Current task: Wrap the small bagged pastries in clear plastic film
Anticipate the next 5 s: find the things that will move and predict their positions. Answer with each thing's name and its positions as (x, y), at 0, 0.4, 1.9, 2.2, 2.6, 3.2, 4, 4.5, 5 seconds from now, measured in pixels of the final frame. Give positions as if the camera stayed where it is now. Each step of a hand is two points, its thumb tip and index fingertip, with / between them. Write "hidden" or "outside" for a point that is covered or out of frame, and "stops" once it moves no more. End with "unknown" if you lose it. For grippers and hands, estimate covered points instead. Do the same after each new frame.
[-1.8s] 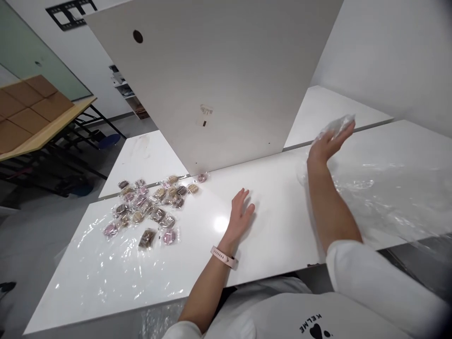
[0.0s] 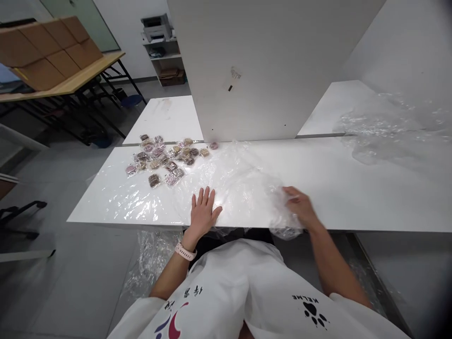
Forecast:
clear plastic film sheet: (237, 184) (239, 185) (258, 188) (259, 184) (259, 184) (259, 184) (260, 183) (257, 181) (255, 174)
clear plastic film sheet: (284, 212) hidden (384, 196) stops
bagged pink pastry: (171, 179) (171, 179) hidden hidden (183, 172) (244, 198) (239, 199) stops
bagged brown pastry: (179, 173) (179, 173) (190, 172) (194, 170) (191, 168) (254, 200) stops
left hand: (220, 206)/(216, 190) (225, 208)/(224, 191) (191, 176)/(188, 170) (196, 173)/(193, 164) (192, 168)/(190, 163) (256, 213)/(255, 188) (217, 199)/(217, 201) (212, 195)/(214, 190) (249, 207)/(255, 196)

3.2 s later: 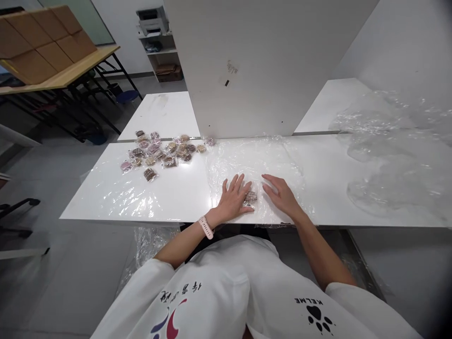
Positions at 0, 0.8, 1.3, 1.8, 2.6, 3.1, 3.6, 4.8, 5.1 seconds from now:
clear plastic film sheet: (254, 177) (256, 179) (253, 177) (252, 171) (252, 168) (251, 177) (251, 179) (257, 178) (263, 177)
bagged pink pastry: (240, 195) (236, 196) (236, 196) (237, 197) (233, 180) (233, 185) hidden hidden hidden
bagged brown pastry: (251, 197) (250, 197) (250, 197) (250, 196) (247, 178) (248, 184) (245, 188) (251, 178) (250, 178)
left hand: (252, 210)/(251, 185) (213, 196)/(213, 198) (209, 192)/(210, 187) (245, 204)/(251, 194) (237, 183)/(239, 177) (232, 180)/(229, 182) (238, 190)/(241, 185) (252, 193)/(253, 175) (252, 193)/(253, 176)
right hand: (264, 186)/(259, 176) (263, 226)/(259, 213) (264, 198)/(269, 205) (270, 194)/(270, 192) (250, 181)/(248, 174) (251, 181)/(251, 181) (247, 191)/(245, 184) (288, 184)/(287, 170) unknown

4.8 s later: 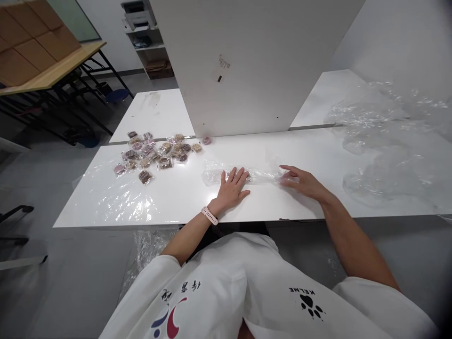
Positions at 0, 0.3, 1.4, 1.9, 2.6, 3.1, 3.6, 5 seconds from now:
clear plastic film sheet: (254, 175) (261, 174) (228, 173) (243, 172) (244, 159) (295, 132) (297, 125) (297, 125)
clear plastic film sheet: (385, 184) (385, 184) (385, 184) (385, 184) (385, 184) (385, 184) (385, 184) (257, 175)
left hand: (250, 191)/(250, 172) (250, 191)/(250, 173) (220, 176)/(219, 170) (239, 184)/(245, 178) (244, 162)/(244, 153) (233, 169)/(232, 160) (234, 168)/(232, 158) (183, 160)/(174, 147)

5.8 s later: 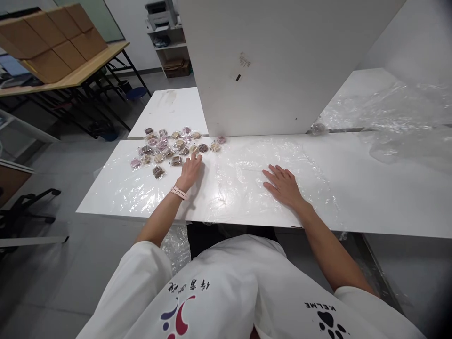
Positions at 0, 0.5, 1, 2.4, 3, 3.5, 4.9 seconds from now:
bagged dark brown pastry: (191, 162) (221, 176) (261, 196) (259, 199) (257, 200) (257, 200) (252, 194)
bagged tan pastry: (194, 152) (270, 184) (263, 185) (252, 181) (274, 200) (274, 200) (271, 193)
left hand: (192, 165)/(199, 160) (265, 199)/(279, 188) (236, 224)/(240, 213) (250, 224)/(261, 208) (241, 219)/(242, 223) (226, 201)/(225, 206) (252, 194)/(253, 193)
right hand: (265, 184)/(263, 172) (273, 178)/(268, 168) (271, 198)/(264, 189) (257, 180)/(259, 178) (282, 226)/(279, 215) (298, 205)/(298, 210) (276, 194)/(267, 190)

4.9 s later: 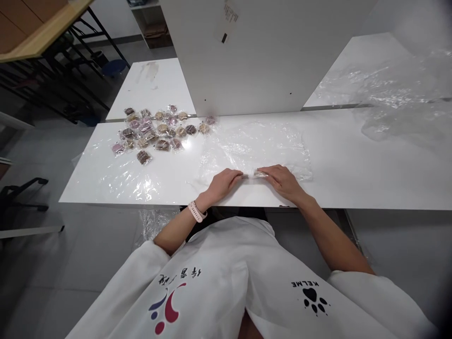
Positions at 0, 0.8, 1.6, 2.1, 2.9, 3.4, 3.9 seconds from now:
clear plastic film sheet: (253, 158) (251, 158) (247, 157) (249, 155) (264, 156) (245, 153) (253, 152)
bagged dark brown pastry: (241, 176) (243, 163) (241, 156) (239, 154) hidden hidden hidden
bagged tan pastry: (259, 174) (259, 165) (255, 159) (250, 156) (258, 158) hidden hidden
left hand: (241, 176)/(242, 175) (239, 162)/(237, 164) (209, 156)/(215, 158) unknown
right hand: (265, 175)/(257, 171) (262, 164)/(259, 165) (258, 153)/(260, 160) (258, 155)/(244, 150) (292, 163)/(298, 159) (245, 164)/(239, 151) (258, 153)/(253, 150)

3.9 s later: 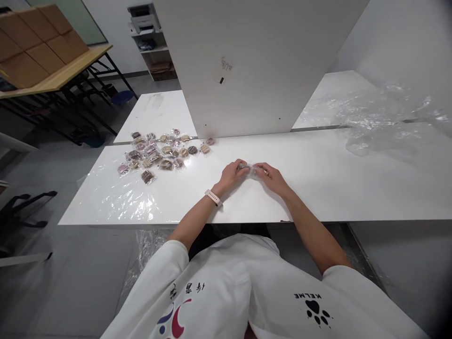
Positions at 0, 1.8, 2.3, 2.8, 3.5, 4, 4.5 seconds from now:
clear plastic film sheet: (251, 170) (297, 127) stops
clear plastic film sheet: hidden (305, 176) (271, 181) (234, 190) (244, 203) (251, 185) (229, 177)
right hand: (256, 170)/(251, 168) (283, 210)/(281, 196) (344, 159)/(345, 158) (259, 170)/(267, 173) (292, 201)/(298, 189) (308, 162)/(311, 152) (240, 191)/(237, 180)

